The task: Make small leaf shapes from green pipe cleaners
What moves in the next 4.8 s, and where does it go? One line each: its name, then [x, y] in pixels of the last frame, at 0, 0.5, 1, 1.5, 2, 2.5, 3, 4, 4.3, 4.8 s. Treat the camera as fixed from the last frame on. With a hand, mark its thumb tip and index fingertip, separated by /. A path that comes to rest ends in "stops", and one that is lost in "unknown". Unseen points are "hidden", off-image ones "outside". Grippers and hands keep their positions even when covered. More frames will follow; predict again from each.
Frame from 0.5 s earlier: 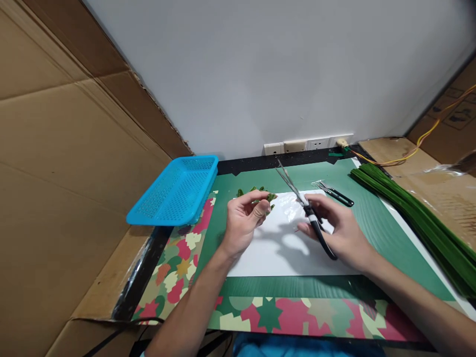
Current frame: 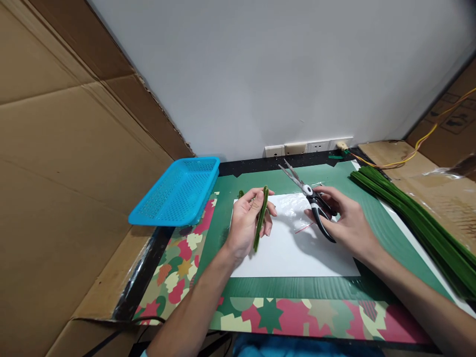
black and white scissors: [310, 195] [305, 204] [305, 201] [305, 198] [306, 202] stops
green pipe cleaner piece: [261, 218] [261, 217] [263, 219] [262, 221] [280, 226] hidden hidden hidden hidden hidden
green pipe cleaner piece: [260, 220] [259, 219] [262, 221] [261, 224] [277, 229] hidden hidden hidden hidden hidden
left hand: [265, 191]/[272, 197] [265, 191]/[268, 203] [269, 193]/[271, 203] [275, 195]/[277, 208] [292, 209]/[289, 220] [298, 218]/[297, 219] [296, 222]/[299, 224] [298, 222]/[298, 227] [296, 225]/[296, 231] [297, 226]/[299, 228]
right hand: [308, 211]/[310, 194] [317, 217]/[309, 203] [317, 212]/[308, 200] [317, 209]/[310, 195] [314, 209]/[306, 205] [306, 221]/[300, 219] [306, 223]/[298, 223] [306, 227]/[299, 232] [306, 230]/[299, 238] [305, 227]/[300, 228]

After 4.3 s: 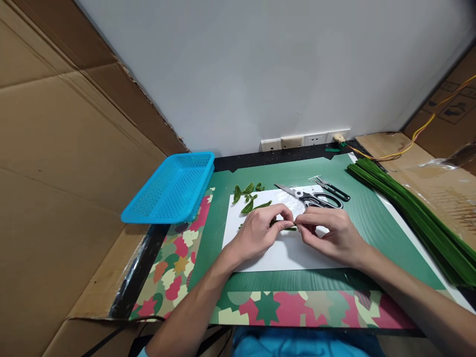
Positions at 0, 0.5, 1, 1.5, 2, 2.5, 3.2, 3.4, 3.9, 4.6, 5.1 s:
green pipe cleaner piece: hidden hidden hidden [279, 220] [275, 211] [276, 213] [280, 216] [281, 219] [282, 226] [284, 211] [284, 227]
green pipe cleaner piece: hidden hidden hidden [279, 227] [273, 217] [275, 217] [277, 219] [278, 221] [279, 227] [280, 219] [278, 234]
left hand: [291, 220]/[292, 226] [293, 221]/[294, 223] [291, 219]/[296, 222] [290, 217]/[296, 217] [286, 209]/[290, 209] [289, 210]/[291, 207] [293, 216]/[297, 222] [293, 218]/[301, 221] [301, 232]/[298, 244] [295, 214]/[292, 234] [294, 215]/[299, 229]
right hand: [301, 225]/[295, 232] [301, 222]/[296, 223] [299, 220]/[296, 223] [302, 211]/[300, 216] [297, 216]/[294, 218] [298, 212]/[296, 214] [298, 212]/[297, 217] [298, 213]/[298, 218] [298, 221]/[302, 232] [300, 208]/[300, 216] [299, 203]/[302, 213]

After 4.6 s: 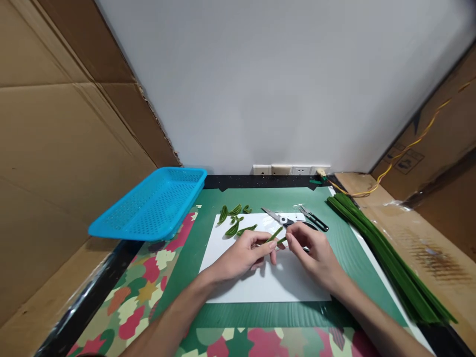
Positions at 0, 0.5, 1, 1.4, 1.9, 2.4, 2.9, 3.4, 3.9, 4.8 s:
green pipe cleaner piece: [272, 237] [270, 253] [278, 249] [283, 241] [285, 232] [301, 223] [297, 224] [300, 221] [294, 223] [296, 228]
green pipe cleaner piece: [268, 245] [262, 262] [266, 262] [268, 257] [267, 254] [272, 247] [270, 256] [271, 252] [270, 263] [269, 258]
left hand: [281, 240]/[278, 261] [281, 241]/[284, 257] [283, 243]/[287, 261] [284, 244]/[286, 258] [281, 240]/[278, 255] [283, 243]/[283, 233] [293, 255]/[292, 260] [287, 244]/[279, 253] [290, 253]/[280, 261] [282, 250]/[280, 253]
right hand: [287, 235]/[287, 243] [286, 230]/[289, 240] [296, 222]/[297, 231] [301, 217]/[307, 229] [281, 237]/[285, 250] [299, 218]/[296, 226] [293, 224]/[290, 216] [294, 223]/[295, 214] [291, 226]/[291, 216] [295, 232]/[292, 234]

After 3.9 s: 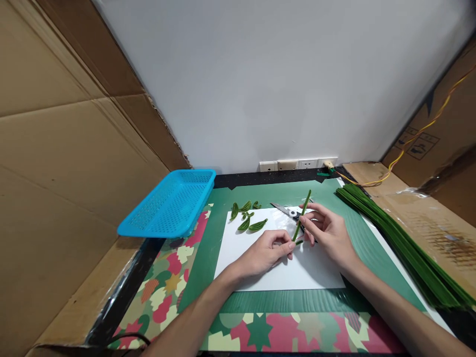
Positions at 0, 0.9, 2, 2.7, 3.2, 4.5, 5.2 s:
green pipe cleaner piece: [302, 215] [304, 220] [292, 229] [293, 223] [290, 225] [283, 232] [283, 230]
green pipe cleaner piece: [281, 253] [279, 248] [282, 264] stops
left hand: [300, 243]/[291, 252] [292, 241]/[290, 244] [289, 228]/[288, 228] [294, 232]/[285, 216] [294, 233]/[293, 232] [290, 230]/[281, 228] [286, 223]/[281, 227]
right hand: [299, 218]/[299, 209] [304, 224]/[300, 226] [290, 233]/[280, 226] [297, 223]/[293, 215] [294, 226]/[292, 220] [289, 239]/[281, 230] [289, 238]/[282, 230]

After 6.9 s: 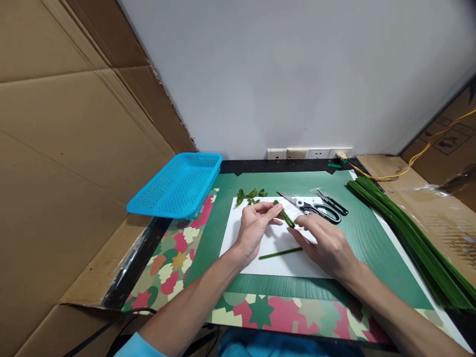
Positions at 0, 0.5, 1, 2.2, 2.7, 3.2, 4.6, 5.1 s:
green pipe cleaner piece: [286, 216] [286, 215] [286, 212] [287, 213] [287, 213] [287, 213] [295, 225] [294, 227]
left hand: [285, 206]/[282, 209] [287, 206]/[282, 209] [287, 204]/[283, 206] [297, 217]/[287, 209] [296, 214]/[288, 211] [297, 214]/[288, 211] [301, 219]/[302, 224] [299, 222]/[302, 222]
right hand: [296, 228]/[293, 229] [297, 226]/[294, 227] [297, 223]/[297, 228] [295, 224]/[296, 227] [297, 224]/[298, 232] [298, 224]/[299, 233] [297, 219]/[304, 225] [297, 220]/[303, 227]

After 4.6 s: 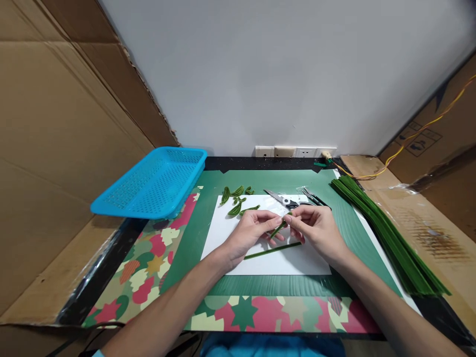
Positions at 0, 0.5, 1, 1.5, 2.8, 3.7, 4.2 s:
black and white scissors: [291, 204] [291, 204] [291, 204] [290, 206] [296, 207] [289, 222] [283, 237]
green pipe cleaner piece: [280, 226] [279, 228] [281, 231] [272, 217] [261, 199] [238, 195] [237, 202]
left hand: [286, 219]/[288, 224] [285, 223]/[288, 223] [289, 226]/[291, 232] [277, 213]/[277, 220] [263, 198]/[262, 207] [240, 198]/[238, 207] [240, 199]/[237, 211]
right hand: [283, 220]/[289, 226] [282, 220]/[288, 227] [285, 224]/[292, 229] [296, 210]/[296, 209] [304, 215]/[303, 203] unknown

